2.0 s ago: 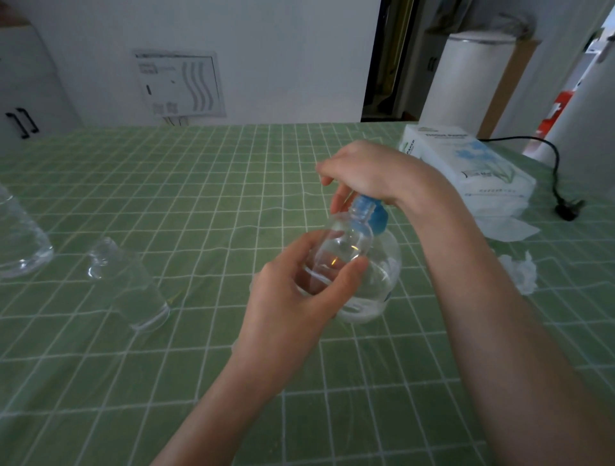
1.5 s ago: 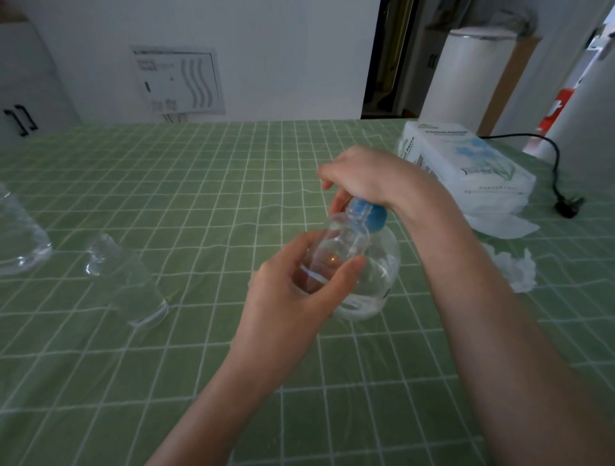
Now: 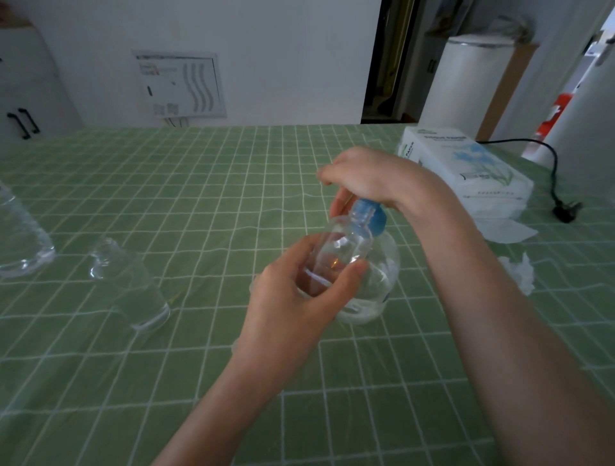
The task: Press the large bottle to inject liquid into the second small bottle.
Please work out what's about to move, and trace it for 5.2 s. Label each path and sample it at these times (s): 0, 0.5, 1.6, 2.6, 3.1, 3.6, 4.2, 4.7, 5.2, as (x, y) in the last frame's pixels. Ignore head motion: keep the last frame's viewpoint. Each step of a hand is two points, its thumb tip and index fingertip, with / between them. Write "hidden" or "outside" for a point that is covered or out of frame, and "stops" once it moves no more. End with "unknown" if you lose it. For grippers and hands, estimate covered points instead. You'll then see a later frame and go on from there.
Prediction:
left hand: (369, 268)/(366, 246) (369, 268)/(364, 257) (370, 267)/(369, 245) (369, 270)/(367, 252) (368, 265)/(365, 249) (367, 266)/(362, 256) (367, 271)/(361, 261) (369, 267)/(362, 247) (368, 266)/(363, 246)

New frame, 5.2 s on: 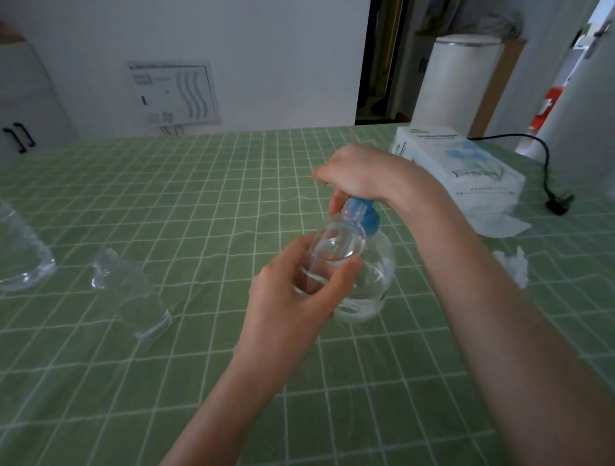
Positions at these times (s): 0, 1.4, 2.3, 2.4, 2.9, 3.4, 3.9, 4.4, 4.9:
left hand: (361, 264)/(356, 246) (366, 268)/(357, 252) (365, 265)/(357, 250) (366, 264)/(357, 247) (364, 269)/(356, 259) (365, 265)/(357, 248) (368, 265)/(359, 253) (367, 267)/(356, 264) (368, 265)/(360, 256)
right hand: (312, 172)/(318, 184) (314, 184)/(317, 198) (311, 176)/(315, 187) (311, 173)/(318, 184) (310, 183)/(314, 193) (309, 177)/(314, 191) (313, 172)/(319, 184) (311, 182)/(314, 196) (308, 176)/(312, 190)

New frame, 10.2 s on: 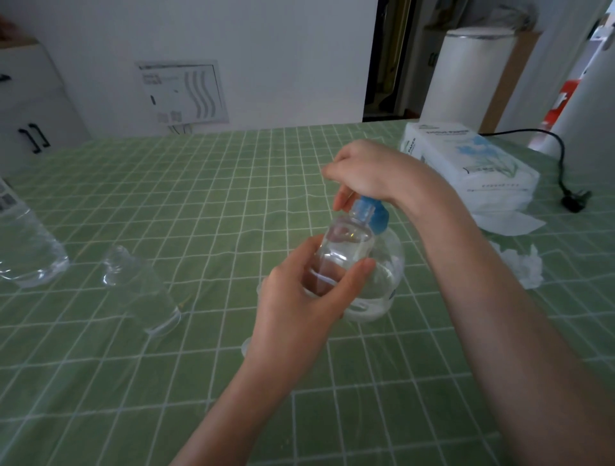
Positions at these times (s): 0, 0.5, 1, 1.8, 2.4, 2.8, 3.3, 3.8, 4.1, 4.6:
left hand: (376, 266)/(365, 261) (375, 266)/(364, 260) (375, 264)/(367, 256) (376, 263)/(368, 253) (375, 264)/(366, 253) (375, 267)/(364, 254) (374, 264)/(364, 254) (375, 262)/(365, 248) (372, 268)/(362, 258) (373, 266)/(363, 251)

